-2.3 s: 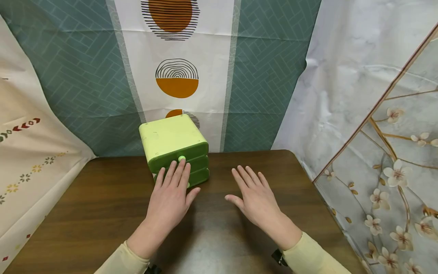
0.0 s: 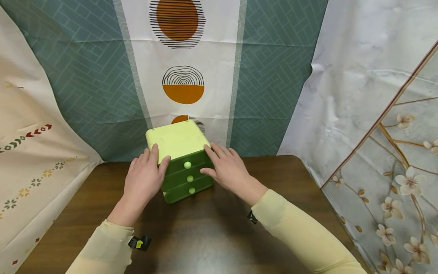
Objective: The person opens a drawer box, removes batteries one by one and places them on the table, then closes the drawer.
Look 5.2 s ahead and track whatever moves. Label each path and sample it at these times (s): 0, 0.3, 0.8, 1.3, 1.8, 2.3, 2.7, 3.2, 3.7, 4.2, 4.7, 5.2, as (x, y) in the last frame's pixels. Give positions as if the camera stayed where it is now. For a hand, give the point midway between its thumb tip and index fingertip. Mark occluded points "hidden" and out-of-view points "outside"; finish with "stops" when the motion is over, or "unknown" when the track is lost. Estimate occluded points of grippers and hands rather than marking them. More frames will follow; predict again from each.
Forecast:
green three-drawer box: (181, 157) (181, 157) (182, 157) (184, 157) (190, 157) (196, 157) (202, 156) (208, 156) (213, 155) (216, 153) stops
green drawer with round knob: (185, 162) (184, 162) (185, 162) (187, 163) (191, 162) (197, 162) (203, 162) (209, 161) (214, 160) (217, 158) stops
left hand: (159, 152) (159, 153) (159, 153) (162, 152) (167, 149) (174, 148) (181, 146) (187, 146) (193, 144) (196, 142) unknown
right hand: (201, 158) (200, 157) (200, 159) (201, 161) (206, 163) (211, 164) (218, 164) (224, 164) (228, 163) (232, 161) stops

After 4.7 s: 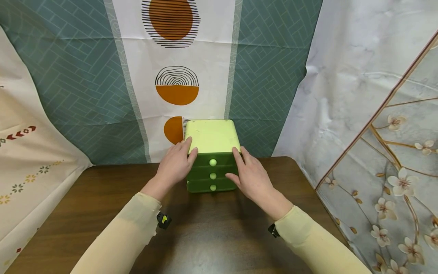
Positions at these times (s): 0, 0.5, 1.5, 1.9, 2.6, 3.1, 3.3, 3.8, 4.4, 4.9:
right hand: (228, 162) (229, 161) (229, 162) (228, 163) (227, 163) (228, 162) (226, 162) (221, 169) (214, 172) (212, 170)

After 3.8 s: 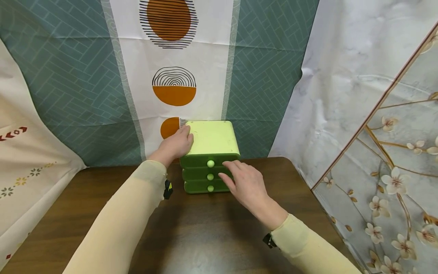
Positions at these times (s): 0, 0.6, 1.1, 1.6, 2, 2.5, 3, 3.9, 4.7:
right hand: (219, 170) (212, 172) (211, 171) (211, 170) (210, 170) (211, 169) (211, 170) (212, 175) (213, 180)

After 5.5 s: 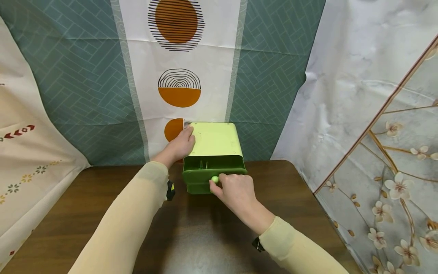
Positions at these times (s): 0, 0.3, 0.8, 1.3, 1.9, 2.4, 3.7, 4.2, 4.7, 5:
right hand: (218, 185) (218, 187) (219, 191) (218, 194) (220, 198) (220, 200) (218, 204) (221, 203) (223, 180) (216, 173)

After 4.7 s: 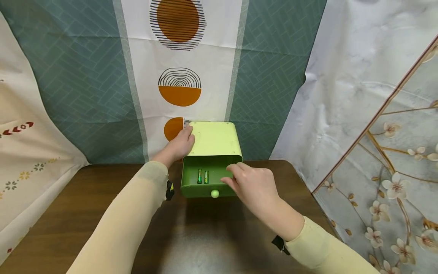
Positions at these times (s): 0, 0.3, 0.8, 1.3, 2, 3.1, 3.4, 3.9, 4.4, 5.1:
light green battery: (206, 177) (206, 177) (206, 177) (206, 177) (206, 177) (206, 173) (206, 172) (212, 170) (224, 166) (246, 158)
right hand: (223, 178) (216, 172) (210, 172) (206, 177) (205, 180) (203, 180) (203, 179) (208, 177) (219, 173) (242, 164)

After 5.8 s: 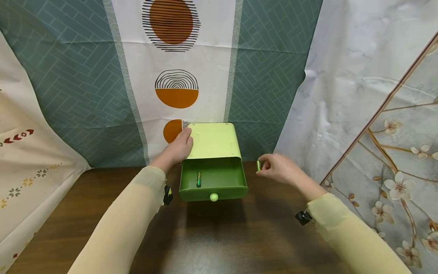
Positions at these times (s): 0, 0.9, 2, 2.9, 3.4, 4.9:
light green battery: (259, 166) (257, 175) (255, 183) stops
right hand: (256, 168) (255, 177) (253, 184) (252, 183) (252, 183) (258, 169)

